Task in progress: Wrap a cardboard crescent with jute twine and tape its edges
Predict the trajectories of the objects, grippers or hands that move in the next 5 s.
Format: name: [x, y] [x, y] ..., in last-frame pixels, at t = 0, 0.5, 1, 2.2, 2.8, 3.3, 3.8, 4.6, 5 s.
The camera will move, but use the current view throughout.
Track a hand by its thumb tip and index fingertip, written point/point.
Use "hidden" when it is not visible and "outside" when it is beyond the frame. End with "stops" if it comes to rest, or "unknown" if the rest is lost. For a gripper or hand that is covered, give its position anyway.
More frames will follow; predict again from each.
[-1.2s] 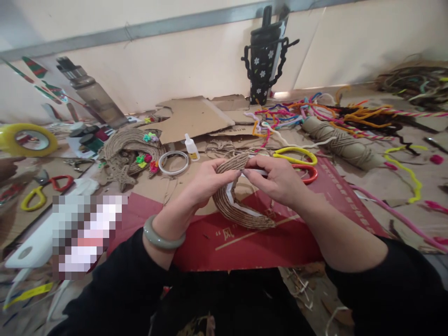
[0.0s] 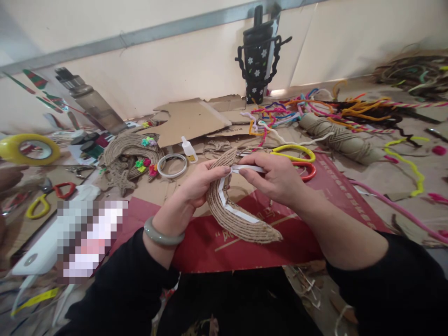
jute-wrapped cardboard crescent: [218, 201] [222, 200] [222, 200] [224, 196] [225, 196] [224, 194] [215, 188] [217, 194] [224, 203]
thin white tape roll: [251, 172] [248, 177] [249, 178] [248, 173] [248, 173] [251, 170] [253, 152] [243, 169] [246, 182]
left hand: [234, 170]/[228, 171] [241, 174]/[234, 175] [240, 173]/[234, 175] [241, 172]/[235, 173] [242, 172]/[236, 170] [241, 171]/[235, 170] [230, 160]/[223, 161] [232, 161]/[227, 161] [239, 159]/[234, 170]
right hand: [241, 170]/[237, 170] [241, 167]/[244, 171] [242, 164]/[243, 173] [244, 169]/[241, 174] [243, 169]/[241, 173] [240, 168]/[238, 171] [250, 150]/[246, 149] [241, 176]/[239, 168] [235, 170]/[241, 169]

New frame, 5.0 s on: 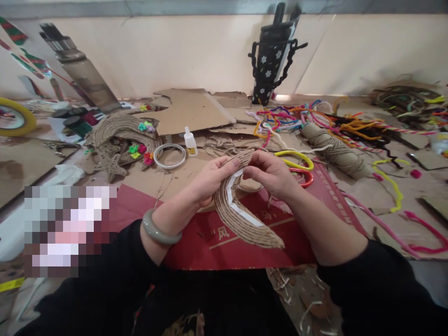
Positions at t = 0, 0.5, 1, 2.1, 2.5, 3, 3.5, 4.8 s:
jute-wrapped cardboard crescent: [224, 202] [227, 199] [227, 200] [237, 167] [235, 166] stops
left hand: [247, 158]/[239, 168] [251, 159]/[241, 168] [252, 163]/[244, 167] [245, 171]/[242, 168] [244, 168]/[241, 168] [247, 170]/[242, 169] [245, 169]/[240, 170] [243, 169]/[240, 168]
right hand: [240, 169]/[245, 169] [245, 164]/[247, 170] [244, 160]/[247, 170] [242, 166]/[245, 169] [251, 155]/[253, 162] [250, 155]/[255, 161] [256, 152]/[258, 155] [240, 175]/[244, 178]

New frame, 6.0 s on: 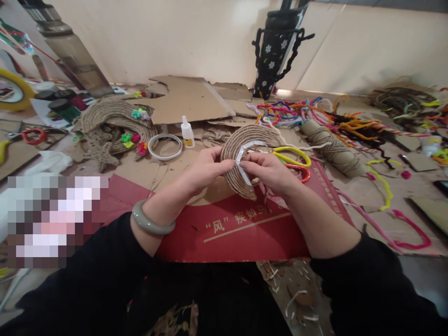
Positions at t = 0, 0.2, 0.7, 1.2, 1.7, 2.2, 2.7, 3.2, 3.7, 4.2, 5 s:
jute-wrapped cardboard crescent: [230, 154] [230, 152] [228, 150] [225, 144] [223, 142] [228, 149] [234, 156] [233, 154] [232, 153] [230, 147] [245, 165]
left hand: [239, 164]/[237, 161] [237, 163]/[235, 161] [237, 163]/[234, 161] [231, 156]/[227, 156] [230, 154]/[227, 152] [238, 161]/[235, 158] [243, 170]/[241, 166] [242, 167]/[240, 162] [241, 167]/[239, 162] [238, 162]/[235, 158] [241, 154]/[235, 155]
right hand: [237, 165]/[241, 172] [238, 167]/[243, 173] [238, 164]/[241, 170] [238, 169]/[242, 178] [239, 169]/[241, 178] [245, 148]/[247, 156] [244, 152]/[249, 162] [254, 145]/[255, 153] [258, 142]/[260, 150] [262, 142]/[259, 141] [247, 156]/[245, 142]

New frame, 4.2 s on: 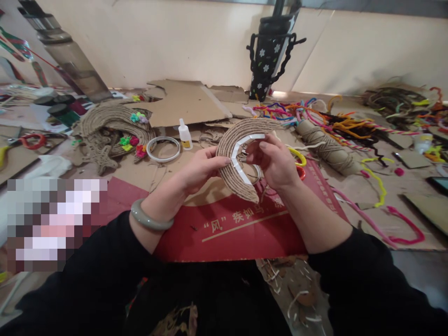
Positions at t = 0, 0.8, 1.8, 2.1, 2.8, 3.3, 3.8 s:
jute-wrapped cardboard crescent: [226, 147] [241, 165] [238, 173] [237, 173] [238, 151] [242, 167] [243, 140]
left hand: [234, 162]/[232, 158] [237, 155]/[231, 156] [237, 160]/[228, 168] [237, 159]/[230, 167] [239, 157]/[233, 155] [237, 165]/[238, 154] [218, 137]/[215, 144]
right hand: [256, 143]/[254, 141] [242, 156]/[241, 143] [228, 169]/[232, 154] [227, 168]/[229, 158] [249, 159]/[246, 133] [250, 146]/[238, 164] [250, 143]/[242, 146]

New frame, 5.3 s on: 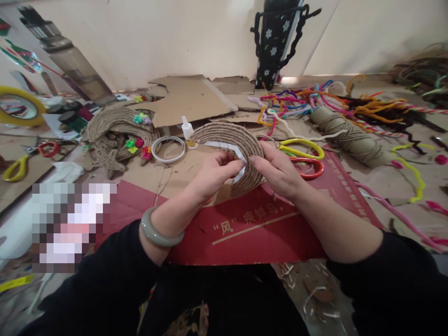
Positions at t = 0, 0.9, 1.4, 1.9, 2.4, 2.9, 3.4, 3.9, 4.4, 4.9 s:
left hand: [249, 163]/[246, 163] [250, 165]/[247, 165] [249, 160]/[245, 161] [245, 160]/[243, 159] [241, 155]/[238, 159] [242, 155]/[239, 157] [242, 153]/[237, 154] [235, 147]/[233, 151] [232, 140]/[233, 150] [237, 147]/[233, 151]

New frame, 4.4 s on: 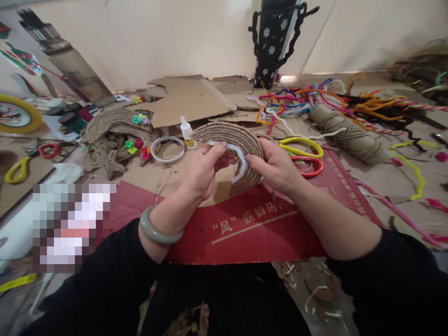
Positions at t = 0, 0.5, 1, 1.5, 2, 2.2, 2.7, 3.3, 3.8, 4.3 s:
jute-wrapped cardboard crescent: [242, 137] [240, 138] [240, 139] [241, 136] [251, 130] [251, 130] [243, 138] stops
left hand: [230, 139]/[231, 149] [235, 146]/[232, 150] [233, 142]/[230, 151] [235, 152]/[235, 149] [225, 141]/[227, 141] [226, 134]/[228, 145] [234, 144]/[230, 149] [220, 136]/[219, 142] [222, 138]/[217, 143] [223, 138]/[221, 146]
right hand: [246, 157]/[245, 154] [245, 158]/[243, 154] [244, 159]/[241, 153] [245, 156]/[245, 154] [250, 150]/[248, 143] [251, 150]/[248, 144] [246, 154]/[246, 154] stops

